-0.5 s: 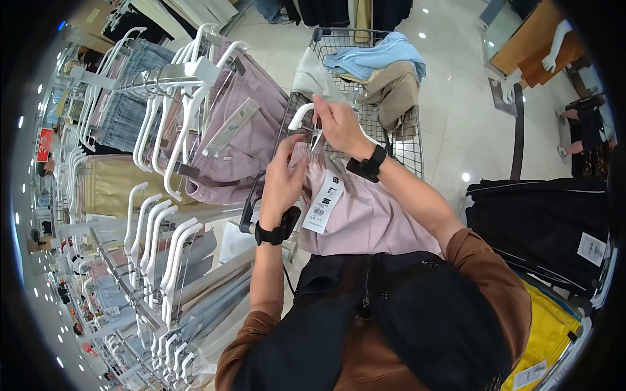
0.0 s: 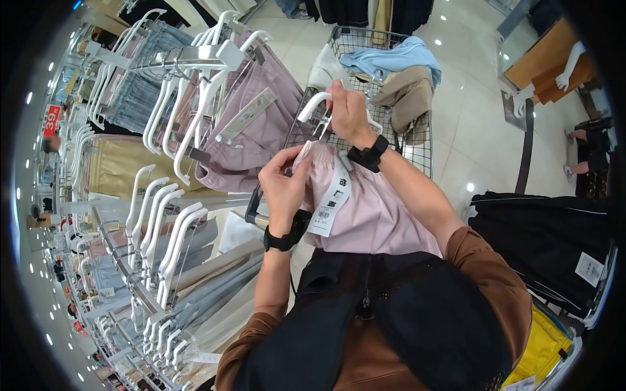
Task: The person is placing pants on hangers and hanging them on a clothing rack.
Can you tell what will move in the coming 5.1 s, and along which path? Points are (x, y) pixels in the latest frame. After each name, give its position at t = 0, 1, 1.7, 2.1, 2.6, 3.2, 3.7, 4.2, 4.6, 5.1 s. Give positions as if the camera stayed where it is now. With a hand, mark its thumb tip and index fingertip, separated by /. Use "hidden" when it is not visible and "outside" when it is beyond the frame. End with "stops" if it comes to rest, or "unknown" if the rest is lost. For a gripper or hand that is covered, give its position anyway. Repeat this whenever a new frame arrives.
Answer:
pink pants: (370, 210) (404, 248) (470, 346) (467, 350) (443, 367) (431, 381) (418, 384) (401, 387) (383, 390) (378, 388)
white clip hanger: (340, 104) (431, 139) (558, 250) (539, 288) (484, 330) (446, 371) outside (404, 390) (412, 385) (419, 377)
left hand: (307, 157)/(304, 148) (364, 176)/(366, 142) (399, 295)/(422, 285) (426, 281)/(424, 272) (437, 311)/(436, 310) (412, 379)/(427, 370) outside/(426, 385) (406, 379)/(400, 376) (390, 370)/(383, 368) (393, 362)/(368, 368)
right hand: (336, 83)/(329, 107) (561, 194)/(479, 207) unknown

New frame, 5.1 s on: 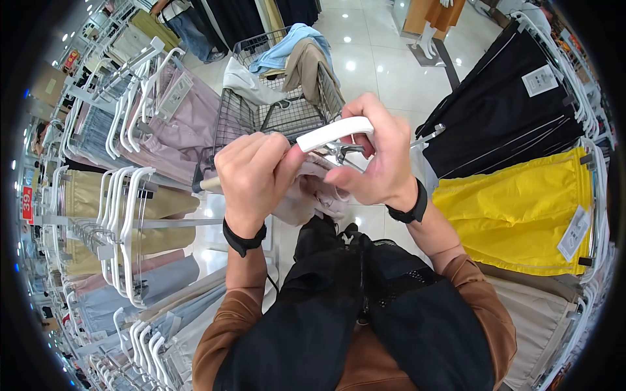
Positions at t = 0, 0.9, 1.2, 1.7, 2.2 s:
pink pants: (315, 194) (328, 221) (335, 219) (337, 227) (334, 229)
white clip hanger: (342, 130) (321, 148) (314, 174) (341, 197) (347, 207)
left hand: (308, 146)/(278, 159) (296, 160)/(286, 172) (319, 192)/(307, 187) (299, 241)/(285, 223) (271, 205)/(265, 189)
right hand: (313, 162)/(350, 136) (314, 150)/(331, 154) (315, 163)/(337, 164) (415, 219)/(419, 194) (398, 236)/(391, 227)

